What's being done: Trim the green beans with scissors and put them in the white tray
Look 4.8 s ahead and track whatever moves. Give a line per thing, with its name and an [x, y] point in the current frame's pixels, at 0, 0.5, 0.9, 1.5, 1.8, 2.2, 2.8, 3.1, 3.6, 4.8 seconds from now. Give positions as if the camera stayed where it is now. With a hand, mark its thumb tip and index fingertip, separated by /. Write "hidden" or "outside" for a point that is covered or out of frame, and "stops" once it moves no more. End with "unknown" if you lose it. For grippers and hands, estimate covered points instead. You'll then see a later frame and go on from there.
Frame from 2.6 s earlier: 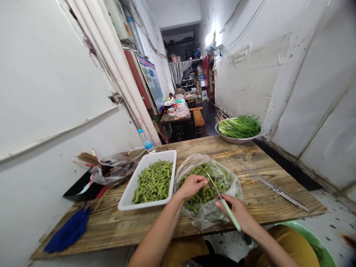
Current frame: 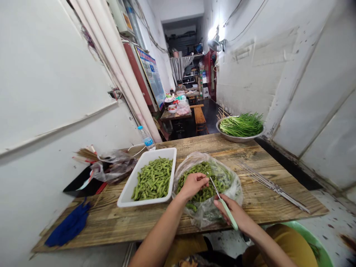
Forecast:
scissors with mint green handle: [221, 201] [223, 200] [222, 201] [221, 201] [221, 204] [229, 205] [227, 204] [221, 201] stops
green bean pod: [206, 178] [203, 181] [204, 183] [203, 184] [206, 191] hidden hidden hidden hidden hidden
green bean pod: hidden hidden hidden hidden hidden hidden [197, 169] [202, 180] [203, 184] [198, 179]
left hand: [210, 180]/[210, 182] [207, 184]/[208, 182] [207, 180]/[206, 181] [207, 183]/[206, 184] [208, 190]/[207, 196] [190, 176]/[191, 173] [199, 168]/[199, 169] [205, 178]/[204, 178] [209, 183]/[206, 185] [202, 179]/[203, 180]
right hand: [214, 201]/[214, 203] [215, 200]/[214, 199] [213, 203]/[214, 204] [215, 205]/[213, 197] [215, 208]/[213, 202] [222, 207]/[219, 203] [221, 205]/[219, 204] [215, 202]/[213, 202] [212, 205]/[212, 204] [214, 207]/[211, 196]

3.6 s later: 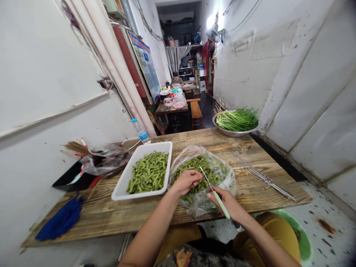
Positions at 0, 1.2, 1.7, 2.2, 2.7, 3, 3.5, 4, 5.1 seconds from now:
scissors with mint green handle: [215, 193] [215, 194] [213, 194] [222, 195] [220, 194] [218, 190] [217, 191] [216, 191] [222, 193]
left hand: [204, 176]/[202, 177] [198, 171]/[198, 173] [202, 179]/[199, 187] [178, 166]/[180, 162] [194, 167]/[196, 166] [201, 170]/[203, 171] [199, 171]/[196, 169] [204, 177]/[200, 183] [196, 171]/[195, 171]
right hand: [207, 196]/[207, 195] [209, 198]/[206, 188] [209, 197]/[207, 191] [217, 198]/[216, 192] [216, 197]/[215, 192] [212, 193]/[211, 188] [211, 194]/[212, 193] [211, 193]/[209, 185] [218, 196]/[216, 191]

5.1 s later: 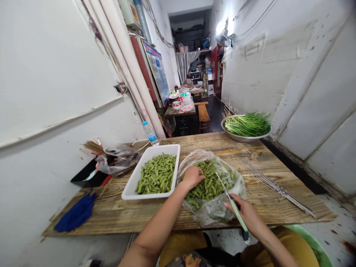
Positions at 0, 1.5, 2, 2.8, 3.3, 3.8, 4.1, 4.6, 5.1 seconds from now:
scissors with mint green handle: [231, 201] [225, 195] [224, 197] [223, 197] [225, 201] [227, 204] [226, 199] [222, 200] [225, 199]
green bean pod: hidden hidden hidden hidden hidden hidden [202, 171] [206, 180] [203, 177]
left hand: [204, 176]/[203, 176] [212, 178]/[209, 178] [207, 172]/[202, 172] [209, 174]/[202, 176] [169, 165]/[166, 163] unknown
right hand: [227, 204]/[225, 198] [222, 200]/[223, 187] [219, 199]/[218, 194] [216, 198]/[215, 195] [218, 204]/[218, 203] [221, 208]/[220, 204] [219, 202]/[219, 199] stops

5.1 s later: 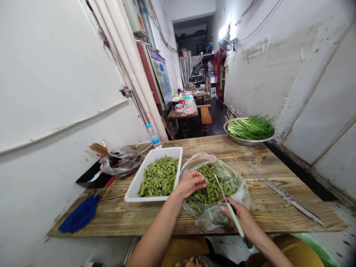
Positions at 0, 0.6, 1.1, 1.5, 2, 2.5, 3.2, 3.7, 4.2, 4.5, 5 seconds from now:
scissors with mint green handle: [228, 204] [229, 203] [229, 203] [229, 203] [232, 208] [231, 210] [226, 204] [227, 203] [225, 204] [226, 204] [221, 202]
green bean pod: [205, 181] [213, 185] [216, 188] [217, 191] hidden hidden hidden hidden hidden hidden hidden
green bean pod: hidden hidden hidden hidden hidden hidden [208, 186] [208, 182] [205, 180] [211, 186] hidden
left hand: [206, 180]/[204, 179] [213, 182]/[208, 185] [216, 186]/[211, 189] [218, 187]/[212, 190] [195, 171]/[194, 171] [201, 173]/[199, 170] [211, 188]/[209, 189] [212, 182]/[212, 185] [209, 180]/[207, 177] [213, 182]/[209, 182] [198, 176]/[195, 176]
right hand: [221, 208]/[219, 205] [222, 202]/[218, 202] [222, 203]/[221, 206] [223, 202]/[222, 211] [224, 206]/[222, 207] [226, 213]/[223, 211] [219, 204]/[218, 207] [220, 203]/[218, 202] [219, 204]/[217, 205] [218, 202]/[217, 208] [215, 202]/[214, 204]

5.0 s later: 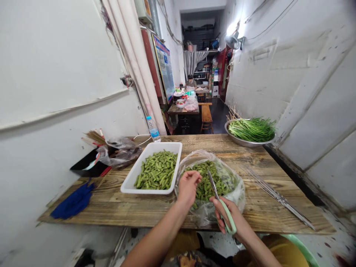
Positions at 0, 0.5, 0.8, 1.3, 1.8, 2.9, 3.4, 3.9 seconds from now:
scissors with mint green handle: [219, 200] [225, 205] [226, 206] [224, 202] [223, 204] [225, 208] [225, 205] [224, 202]
green bean pod: hidden hidden [199, 164] [209, 180] [207, 182] hidden hidden hidden
green bean pod: hidden hidden hidden hidden hidden hidden [199, 171] [207, 182]
left hand: [197, 172]/[194, 172] [197, 165]/[197, 167] [202, 168]/[203, 167] [213, 182]/[212, 182] [210, 178]/[205, 177] [200, 168]/[201, 169] [201, 172]/[201, 174] [208, 181]/[204, 180]
right hand: [213, 199]/[211, 201] [220, 207]/[215, 206] [220, 207]/[216, 205] [217, 203]/[215, 204] [218, 202]/[215, 208] [220, 208]/[216, 212] [217, 202]/[218, 211] [217, 200]/[217, 207]

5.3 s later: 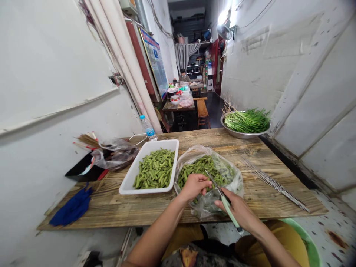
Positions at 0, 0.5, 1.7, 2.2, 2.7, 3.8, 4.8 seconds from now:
scissors with mint green handle: [222, 198] [223, 199] [224, 199] [223, 193] [222, 194] [224, 190] [223, 197]
green bean pod: [209, 185] [204, 179] hidden hidden hidden hidden hidden
green bean pod: hidden hidden hidden [202, 168] [205, 173] [210, 178] hidden
left hand: [213, 182]/[211, 186] [207, 177]/[206, 181] [196, 165]/[195, 164] [203, 169]/[204, 168] [210, 176]/[209, 176] [212, 173]/[206, 176] [200, 170]/[201, 172]
right hand: [217, 202]/[215, 192] [218, 202]/[217, 199] [218, 202]/[218, 199] [216, 194]/[215, 196] [214, 194]/[215, 198] [218, 189]/[218, 196] [217, 196]/[214, 197]

